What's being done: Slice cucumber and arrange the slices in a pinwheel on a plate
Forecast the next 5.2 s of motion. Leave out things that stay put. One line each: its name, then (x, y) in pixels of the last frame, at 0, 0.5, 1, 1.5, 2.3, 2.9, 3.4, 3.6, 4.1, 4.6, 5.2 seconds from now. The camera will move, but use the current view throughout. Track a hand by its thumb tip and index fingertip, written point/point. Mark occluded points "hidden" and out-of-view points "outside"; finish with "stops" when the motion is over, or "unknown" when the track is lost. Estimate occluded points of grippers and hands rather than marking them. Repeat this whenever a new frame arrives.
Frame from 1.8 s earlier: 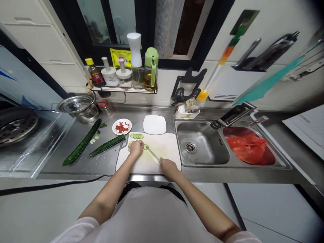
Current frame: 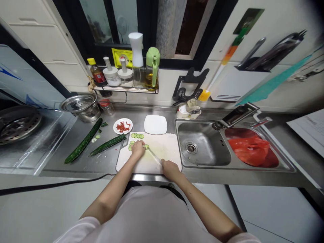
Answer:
kitchen knife: (157, 157) (155, 156) (154, 155) (155, 155) (161, 156) (164, 156) stops
cucumber slice: (147, 146) (147, 147) (146, 147) (146, 147) (147, 148) (147, 150) (132, 150) (131, 149) (132, 148) hidden hidden
left hand: (144, 147)/(144, 145) (142, 146)/(144, 145) (142, 147)/(144, 145) (142, 147)/(144, 146) (143, 147)/(145, 145) (145, 149)/(145, 149) (130, 149)/(129, 150) (129, 149)/(128, 149) (130, 146)/(129, 144) (141, 137)/(141, 134) (140, 137)/(142, 137)
right hand: (165, 166)/(163, 164) (163, 163)/(161, 161) (163, 162)/(161, 161) (163, 162)/(161, 161) (167, 164)/(166, 164) (169, 164)/(169, 165) stops

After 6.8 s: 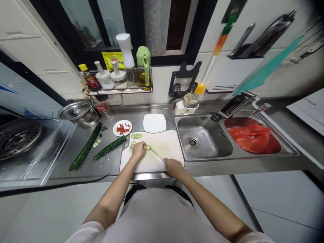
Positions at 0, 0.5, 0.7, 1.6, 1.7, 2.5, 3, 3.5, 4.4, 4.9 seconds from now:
kitchen knife: (159, 157) (158, 155) (158, 155) (160, 157) (159, 156) (158, 156) (159, 156) (166, 154) stops
cucumber slice: (149, 147) (149, 148) (149, 148) (149, 149) (149, 149) (150, 149) (149, 149) (150, 149) (135, 153) (132, 153)
left hand: (145, 148)/(146, 146) (145, 148)/(146, 146) (145, 148)/(146, 146) (145, 147)/(147, 146) (145, 147)/(147, 146) (145, 147)/(148, 147) (145, 147)/(147, 147) (147, 147)/(147, 146) (132, 152)/(131, 150) (129, 154)/(129, 153)

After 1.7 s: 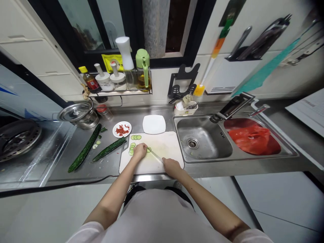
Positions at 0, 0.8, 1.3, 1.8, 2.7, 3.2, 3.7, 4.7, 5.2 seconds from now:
kitchen knife: (158, 157) (158, 157) (158, 157) (165, 155) stops
cucumber slice: (149, 150) (149, 150) (149, 150) (149, 150) (134, 154) (131, 155) stops
left hand: (145, 148)/(147, 147) (145, 148)/(147, 148) (144, 148)/(147, 148) (146, 148)/(146, 147) (131, 154)/(130, 151) (128, 155)/(128, 154) (137, 140)/(118, 129) (139, 138)/(138, 135) (137, 138)/(138, 136)
right hand: (166, 163)/(164, 163) (166, 163)/(164, 163) (166, 163)/(163, 163) (172, 162)/(172, 163) stops

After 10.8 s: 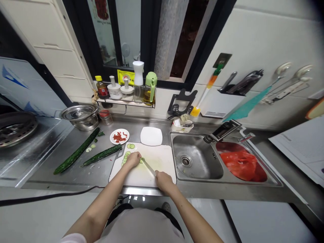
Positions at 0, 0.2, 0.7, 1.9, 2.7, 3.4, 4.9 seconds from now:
kitchen knife: (151, 169) (151, 169) (150, 169) (159, 164) (156, 162) (155, 162) (159, 165)
cucumber slice: (142, 160) (142, 160) (142, 160) (142, 160) (126, 166) (123, 166) hidden
cucumber slice: (132, 146) (132, 146) (132, 146) (132, 146) (132, 146) (132, 146) (139, 149)
left hand: (138, 158)/(141, 158) (138, 158)/(140, 157) (138, 158)/(140, 158) (140, 159)/(140, 158) (126, 166)/(124, 166) (121, 161)/(119, 156) (137, 151)/(136, 148)
right hand: (158, 176)/(156, 176) (157, 176)/(156, 175) (158, 176)/(155, 175) (163, 173)/(163, 171) (160, 171)/(160, 170) (159, 170)/(159, 168) (163, 174)/(164, 174)

